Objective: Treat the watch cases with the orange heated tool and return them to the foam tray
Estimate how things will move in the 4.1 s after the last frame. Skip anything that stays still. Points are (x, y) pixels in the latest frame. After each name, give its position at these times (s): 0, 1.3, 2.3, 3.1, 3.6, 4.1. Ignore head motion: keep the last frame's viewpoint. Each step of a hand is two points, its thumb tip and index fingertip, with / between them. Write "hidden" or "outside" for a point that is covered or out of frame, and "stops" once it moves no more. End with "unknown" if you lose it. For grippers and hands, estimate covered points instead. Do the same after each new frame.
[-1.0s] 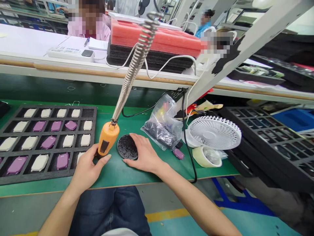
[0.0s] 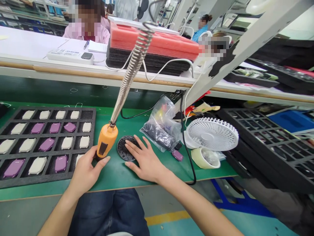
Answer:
right hand: (128, 165)/(125, 147) (133, 163)/(127, 146) (136, 167)/(129, 149) (140, 166)/(133, 149) (141, 172)/(135, 154) (136, 161)/(135, 149)

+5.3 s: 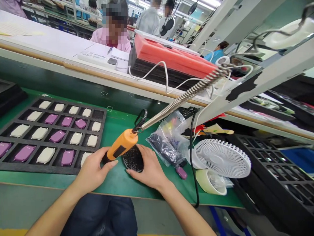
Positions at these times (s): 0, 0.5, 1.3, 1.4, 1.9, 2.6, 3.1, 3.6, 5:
orange electric screwdriver: (121, 146) (118, 144) (111, 144) (111, 144) (108, 144) (106, 142) (108, 143) (109, 143) (111, 146)
round perforated screw dish: (133, 159) (134, 159) (138, 158) (139, 158) (145, 154) (140, 161) (139, 161) (131, 167) (132, 161)
right hand: (133, 162)/(135, 146) (130, 169)/(138, 146) (137, 161)/(142, 147) (138, 162)/(142, 147) (144, 160)/(148, 143) (139, 169)/(145, 148) (135, 176)/(143, 148) (129, 183)/(137, 152) (137, 161)/(138, 146)

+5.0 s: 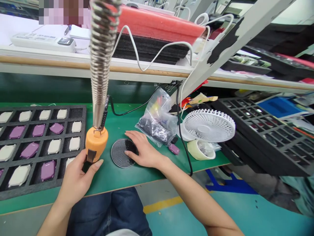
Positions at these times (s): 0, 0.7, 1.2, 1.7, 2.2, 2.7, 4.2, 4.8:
orange electric screwdriver: (95, 145) (94, 144) (95, 144) (96, 144) (101, 142) (104, 139) (116, 139) (142, 158)
left hand: (100, 161)/(97, 154) (99, 160)/(97, 152) (99, 160)/(96, 153) (99, 161)/(97, 153) (101, 159)/(99, 150) (101, 160)/(99, 149) (120, 163)/(114, 151) (51, 185)/(44, 169)
right hand: (128, 152)/(125, 137) (126, 147)/(123, 133) (124, 144)/(122, 131) (128, 149)/(126, 135) (123, 145)/(122, 133) (128, 153)/(126, 139) (119, 178)/(118, 144) (137, 168)/(137, 142)

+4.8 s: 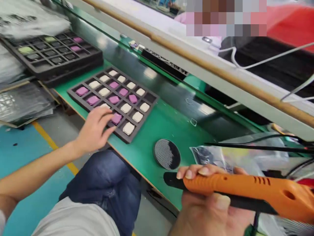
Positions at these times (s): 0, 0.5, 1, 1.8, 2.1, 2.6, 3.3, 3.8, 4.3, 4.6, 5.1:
orange electric screwdriver: (245, 191) hidden hidden (229, 179) (216, 183) (203, 168) (182, 173) (177, 165) (162, 162) (190, 170) (197, 166)
white watch case: (129, 128) (134, 122) (131, 122) (148, 153) (145, 159) (147, 161) (150, 169) (150, 170) (151, 169) (149, 168) (149, 171)
left hand: (117, 131)/(120, 118) (133, 126)/(131, 124) (136, 126)/(138, 121) (159, 165)/(165, 169) (142, 159)/(151, 159) (145, 161)/(153, 160) (150, 173)/(155, 169) (149, 173)/(154, 170) (148, 171)/(154, 169) (149, 171)/(155, 168) (151, 177)/(153, 171)

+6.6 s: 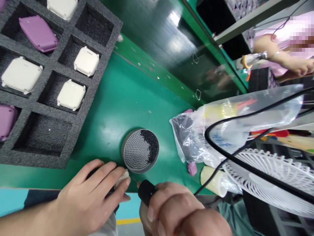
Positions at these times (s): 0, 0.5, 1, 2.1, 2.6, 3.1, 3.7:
orange electric screwdriver: hidden hidden hidden (203, 227) outside (191, 230) (181, 231)
left hand: (125, 195)/(129, 181) (125, 194)/(129, 180) (125, 193)/(129, 179) (113, 192)/(120, 185) (120, 191)/(129, 180) (119, 191)/(128, 180) (117, 191)/(127, 180)

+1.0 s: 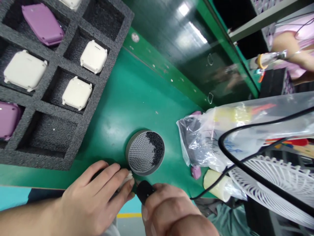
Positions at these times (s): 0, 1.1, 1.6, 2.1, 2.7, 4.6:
left hand: (128, 196)/(133, 182) (116, 195)/(124, 187) (123, 193)/(133, 183) stops

